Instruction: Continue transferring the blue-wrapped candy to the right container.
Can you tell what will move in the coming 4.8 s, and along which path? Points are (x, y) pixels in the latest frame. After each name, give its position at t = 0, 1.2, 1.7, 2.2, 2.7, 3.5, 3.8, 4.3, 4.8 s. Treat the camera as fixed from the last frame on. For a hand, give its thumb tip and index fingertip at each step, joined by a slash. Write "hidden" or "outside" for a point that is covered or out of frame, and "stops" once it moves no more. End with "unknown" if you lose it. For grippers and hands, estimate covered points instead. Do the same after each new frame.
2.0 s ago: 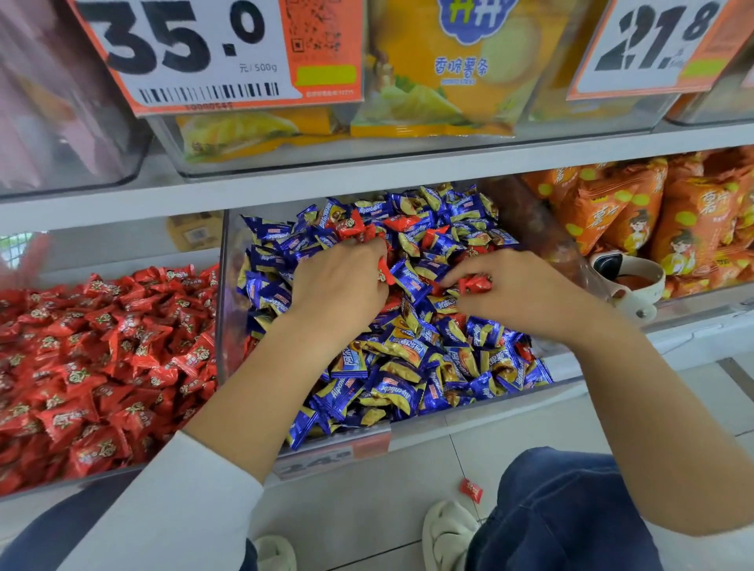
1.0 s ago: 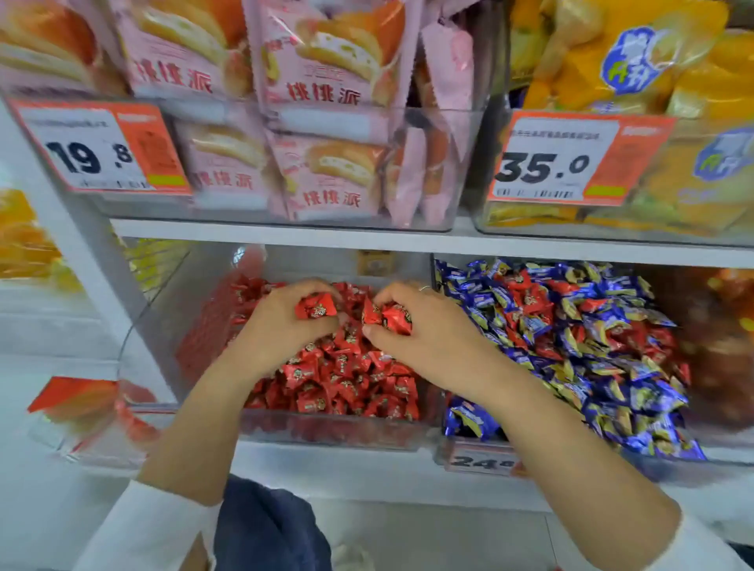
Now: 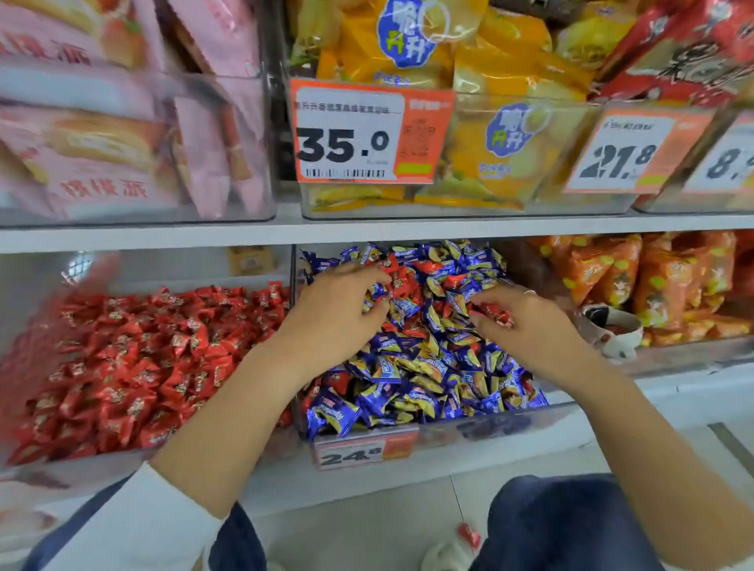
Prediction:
handful of red-wrapped candies: hidden (364, 274) (378, 287) (390, 299) (370, 273) (392, 303) (391, 295) (360, 272) (406, 307)
handful of red-wrapped candies: hidden hidden (452, 261) (423, 301) (492, 273) (465, 279) (456, 281) (482, 301) (462, 298)
left hand: (390, 297)/(394, 269) (366, 284)/(372, 274) (384, 294)/(398, 268) (378, 292)/(389, 278) (380, 278)/(385, 267) (414, 301)/(403, 284) (413, 291)/(401, 278) (385, 274)/(366, 250) (407, 306)/(416, 271)
right hand: (472, 315)/(466, 298) (449, 265)/(430, 260) (431, 259)/(446, 269) (419, 298)/(400, 279) (457, 269)/(483, 287) (519, 341)/(512, 330) (473, 322)/(457, 273) (457, 304)/(453, 289) (451, 303)/(463, 297)

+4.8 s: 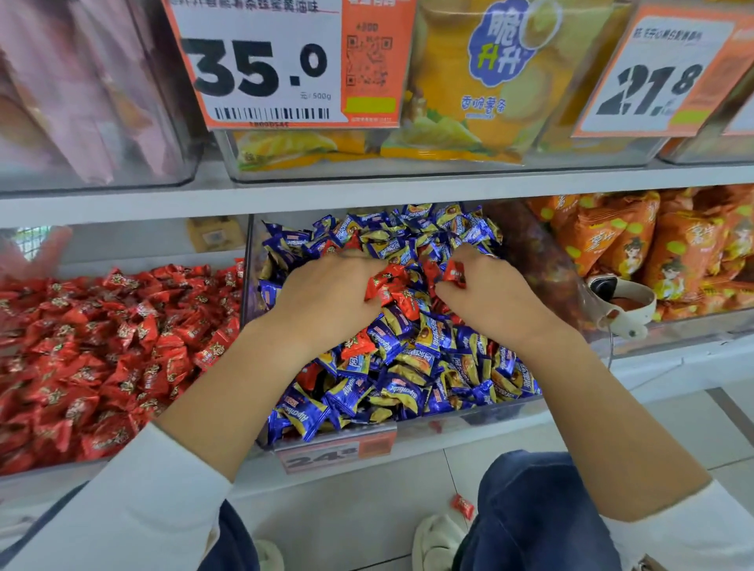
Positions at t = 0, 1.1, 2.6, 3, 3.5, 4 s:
handful of red-wrapped candies: (384, 285) (288, 262) hidden hidden hidden hidden
handful of red-wrapped candies: (449, 273) (402, 272) hidden hidden hidden hidden
handful of red-wrapped candies: hidden hidden (350, 257) (353, 240) (348, 247) (351, 253)
handful of red-wrapped candies: hidden hidden hidden (439, 274) (409, 288) (414, 290)
left hand: (385, 285)/(395, 243) (320, 262)/(318, 241) (358, 264)/(357, 221) (354, 282)/(360, 250) (338, 240)/(353, 234) (352, 255)/(358, 237)
right hand: (436, 279)/(450, 271) (383, 277)/(388, 262) (460, 271)/(462, 240) (435, 274)/(424, 254) (389, 291)/(391, 268) (406, 292)/(396, 271)

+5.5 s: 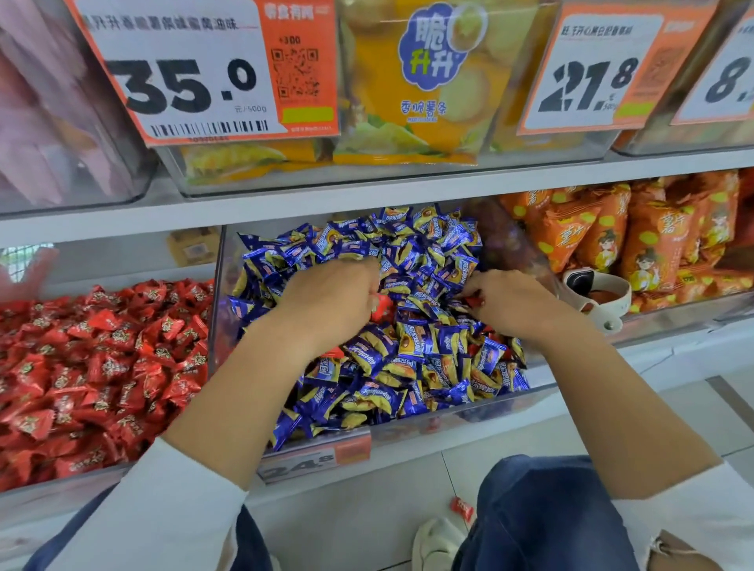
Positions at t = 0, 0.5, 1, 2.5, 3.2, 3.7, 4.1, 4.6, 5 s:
handful of red-wrapped candies: (381, 306) (312, 281) (326, 340) (354, 302) (217, 301) (168, 303) (176, 299) hidden hidden
handful of red-wrapped candies: (472, 301) (467, 298) (439, 310) (433, 273) (366, 284) (383, 280) (348, 310) hidden hidden
left hand: (379, 289)/(372, 285) (346, 290)/(306, 287) (335, 327)/(327, 310) (339, 291)/(361, 276) (249, 295)/(266, 284) (193, 296)/(208, 285) (199, 286)/(215, 277) outside/(24, 266) (264, 288)/(281, 284)
right hand: (475, 303)/(460, 290) (435, 311)/(447, 309) (435, 311)/(420, 296) (421, 267)/(417, 260) (332, 303)/(347, 276) (352, 289)/(359, 282) (326, 319)/(329, 299) (81, 300)/(110, 259) (395, 301)/(389, 301)

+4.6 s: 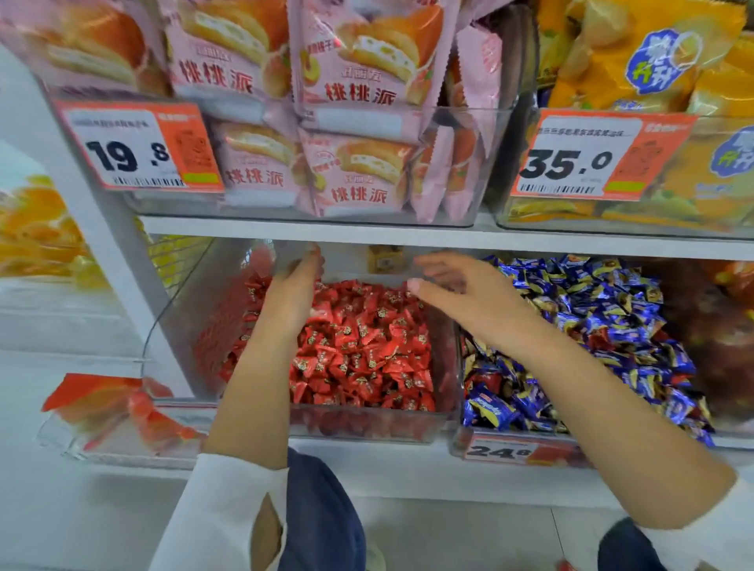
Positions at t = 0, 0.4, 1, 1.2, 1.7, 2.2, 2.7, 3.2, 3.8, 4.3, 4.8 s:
handful of red-wrapped candies: hidden hidden hidden (489, 383) (491, 363) (493, 341) (496, 316) (557, 335) (612, 352) (592, 327) (570, 299)
handful of red-wrapped candies: hidden hidden (533, 326) (531, 324) (510, 351) (483, 385) (635, 324) (705, 346) (628, 327) (571, 312) (676, 344)
left hand: (317, 245)/(328, 256) (506, 302)/(517, 301) (518, 349)/(505, 345) (502, 398)/(507, 366) (470, 310)/(489, 323) (472, 339)/(458, 325) (516, 320)/(504, 325) (596, 331)/(580, 325) (584, 342)/(614, 333) (503, 295)/(539, 268) (573, 307)/(582, 295)
right hand: (405, 286)/(407, 261) (604, 335)/(592, 334) (532, 323)/(521, 305) (523, 326)/(515, 299) (567, 314)/(542, 327) (493, 382)/(499, 384) (635, 314)/(664, 335) (664, 339)/(706, 367) (658, 394)/(654, 397) (573, 325)/(545, 277) (635, 342)/(630, 345)

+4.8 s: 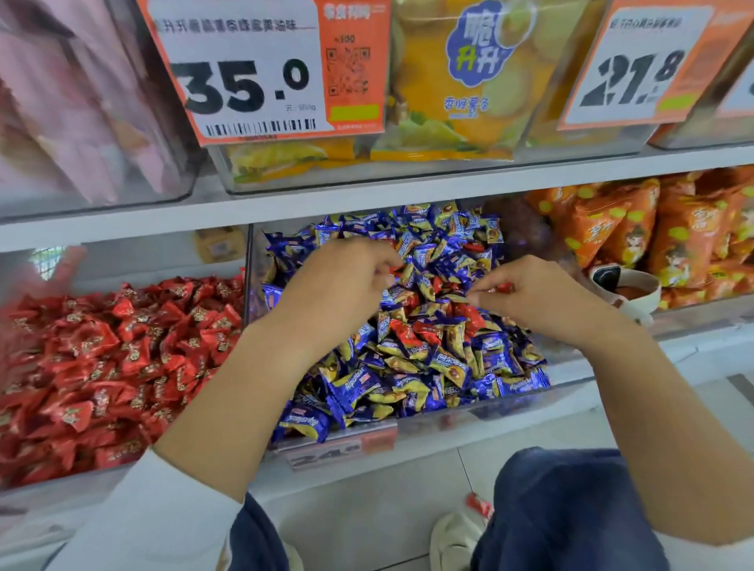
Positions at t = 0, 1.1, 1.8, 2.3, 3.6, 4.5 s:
handful of red-wrapped candies: (390, 261) (385, 253) (391, 260) (393, 264) (393, 282) (254, 274)
handful of red-wrapped candies: (502, 288) (476, 308) (474, 309) (478, 310) (450, 308) (413, 270)
left hand: (392, 270)/(403, 254) (394, 249)/(390, 246) (400, 254)/(395, 255) (421, 306)/(411, 278) (400, 276)/(405, 264) (256, 246)/(272, 243)
right hand: (465, 295)/(463, 298) (451, 314)/(449, 305) (464, 320)/(462, 309) (456, 315)/(458, 315) (428, 319)/(445, 310) (380, 275)/(383, 282)

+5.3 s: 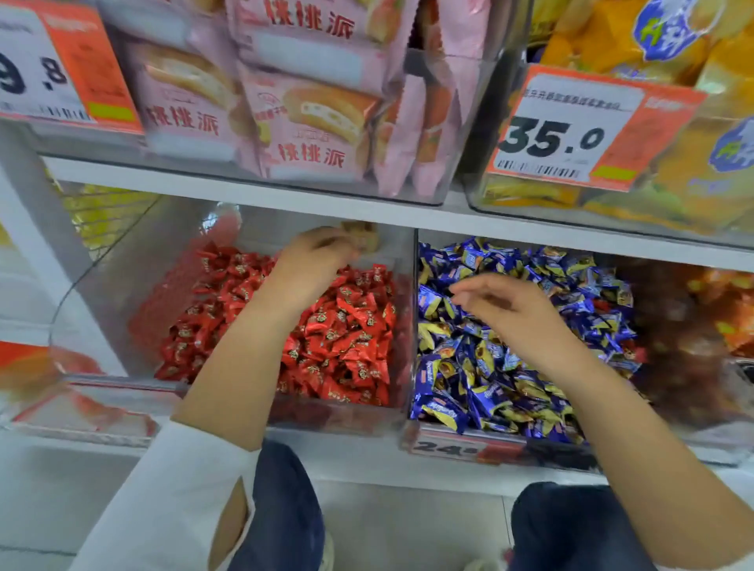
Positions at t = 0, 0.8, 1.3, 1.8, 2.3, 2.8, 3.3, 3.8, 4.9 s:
handful of red-wrapped candies: hidden hidden (531, 303) (487, 261) (497, 284) (536, 290) (534, 293) (514, 290) (542, 318)
handful of blue-wrapped candies: hidden hidden (578, 333) (518, 309) hidden hidden hidden hidden hidden
handful of red-wrapped candies: hidden hidden hidden hidden (570, 338) (562, 335) (575, 325) (585, 326) (587, 338)
left hand: (361, 244)/(370, 242) (536, 319)/(540, 300) (534, 307)/(537, 294) (491, 265)/(494, 252) (487, 285)/(503, 286) (548, 293)/(523, 295) (547, 292)/(541, 269) (520, 289)/(528, 266) (550, 320)/(551, 301)
right hand: (454, 296)/(444, 290) (635, 346)/(645, 364) (595, 298)/(582, 320) (558, 277)/(521, 281) (599, 341)/(587, 328) (536, 339)/(549, 311) (563, 330)/(556, 304) (598, 327)/(570, 301) (565, 333)/(558, 329)

